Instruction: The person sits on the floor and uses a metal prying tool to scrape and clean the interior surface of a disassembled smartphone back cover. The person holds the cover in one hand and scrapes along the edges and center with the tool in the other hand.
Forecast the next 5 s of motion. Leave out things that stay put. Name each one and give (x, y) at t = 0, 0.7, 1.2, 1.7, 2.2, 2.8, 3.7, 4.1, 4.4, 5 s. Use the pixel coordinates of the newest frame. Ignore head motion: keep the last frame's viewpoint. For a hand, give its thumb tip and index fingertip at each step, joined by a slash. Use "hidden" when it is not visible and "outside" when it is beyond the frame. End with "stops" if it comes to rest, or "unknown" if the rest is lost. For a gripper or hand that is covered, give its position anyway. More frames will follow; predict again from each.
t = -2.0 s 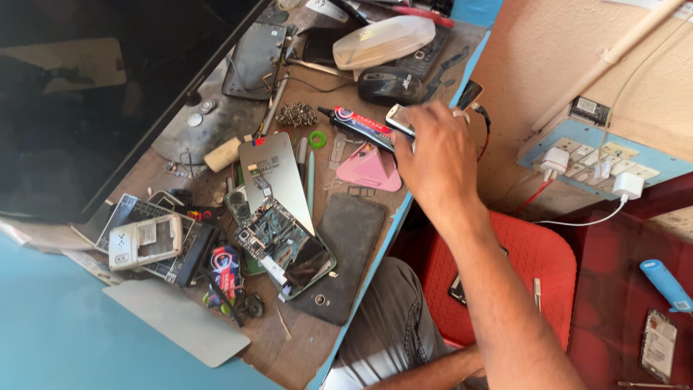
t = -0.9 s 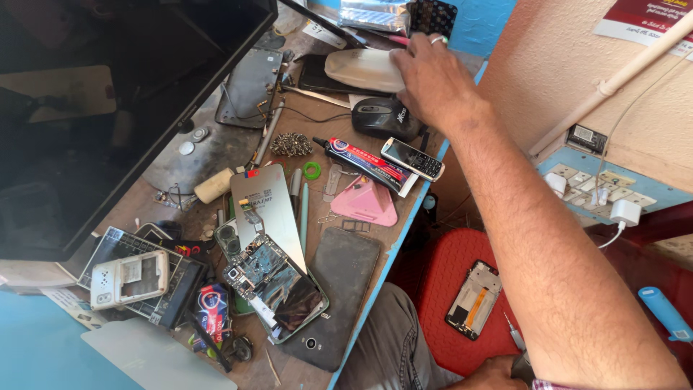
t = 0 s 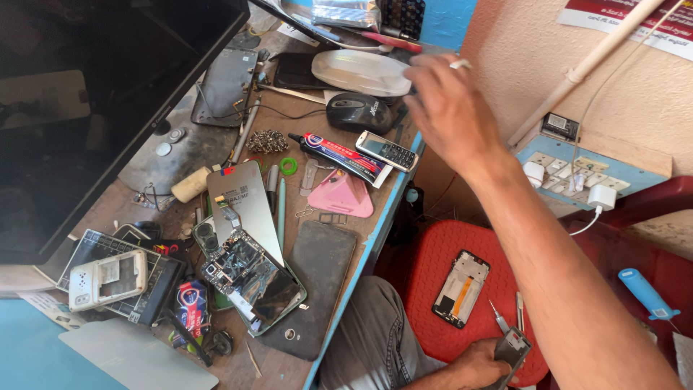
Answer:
dark grey phone back cover: (509, 355) (490, 354) (482, 329) (487, 332) (484, 330) (474, 336) (499, 355) outside outside outside
flat metal prying tool: (520, 313) (520, 313) (520, 313) (541, 330) (534, 325) (529, 328) outside outside outside outside
left hand: (508, 368)/(518, 358) (495, 359)/(501, 349) (489, 334)/(493, 320) (494, 336)/(495, 319) (489, 335)/(489, 320) (479, 340)/(487, 325) (501, 349)/(504, 343) outside outside outside/(515, 386)
right hand: (405, 99)/(409, 71) outside/(549, 381) (512, 373)/(517, 359) (499, 345)/(521, 346) (501, 336)/(509, 333) (506, 326)/(515, 331) outside outside outside outside

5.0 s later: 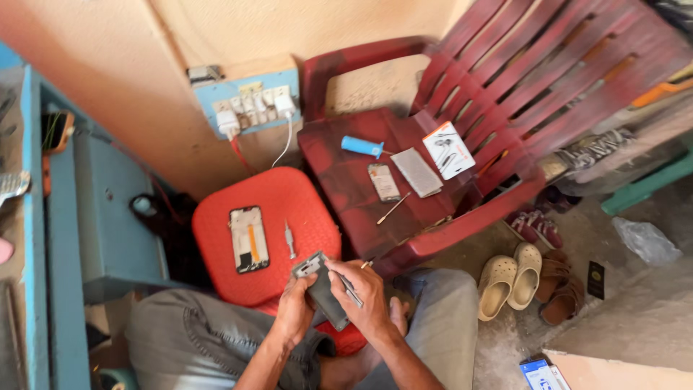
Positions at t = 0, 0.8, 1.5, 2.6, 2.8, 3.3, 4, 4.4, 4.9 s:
dark grey phone back cover: (322, 289) (417, 219) (419, 213) (411, 218) stops
flat metal prying tool: (346, 286) (465, 226) (459, 237) (444, 242) stops
left hand: (313, 273)/(317, 260) (419, 219)/(411, 207) (424, 215)/(413, 202) (419, 220)/(407, 201) (416, 219)/(407, 200) (413, 219)/(405, 200) stops
right hand: (332, 273)/(330, 259) (449, 209)/(451, 198) (440, 216)/(449, 203) (429, 220)/(437, 210) (427, 220)/(434, 210) (424, 219)/(431, 210) (422, 219)/(428, 209) stops

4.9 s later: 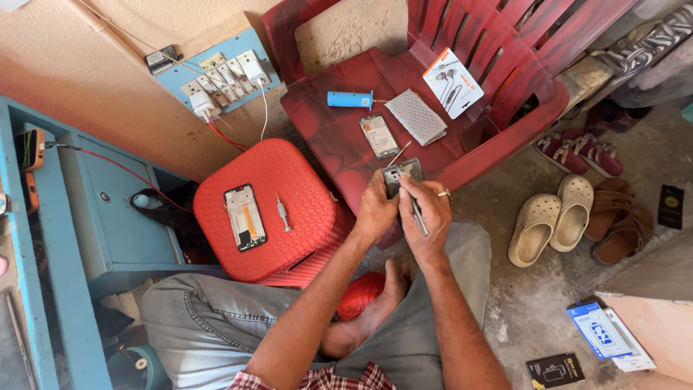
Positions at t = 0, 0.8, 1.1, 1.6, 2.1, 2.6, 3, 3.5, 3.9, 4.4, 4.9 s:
right hand: (402, 190)/(403, 178) (417, 186)/(421, 173) (413, 185)/(416, 173) (413, 187)/(415, 175) (402, 188)/(403, 177) (399, 189)/(400, 178) (399, 189)/(399, 178) (395, 193)/(395, 179) (398, 190)/(399, 178) (397, 191)/(397, 179) (414, 184)/(416, 172)

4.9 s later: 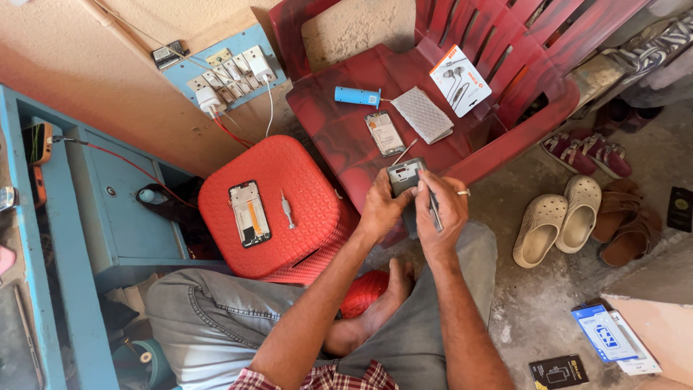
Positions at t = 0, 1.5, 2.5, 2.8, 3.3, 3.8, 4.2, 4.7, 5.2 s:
flat metal prying tool: (432, 206) (425, 207) (432, 205) (415, 210) (437, 204) (415, 209) (421, 208) (434, 202) (415, 208)
right hand: (420, 184)/(422, 172) (413, 186)/(415, 174) (418, 184)/(421, 172) (399, 191)/(401, 180) (426, 183)/(427, 172) (399, 190)/(402, 180) (405, 187)/(406, 178) (423, 182)/(426, 171) (403, 190)/(404, 180)

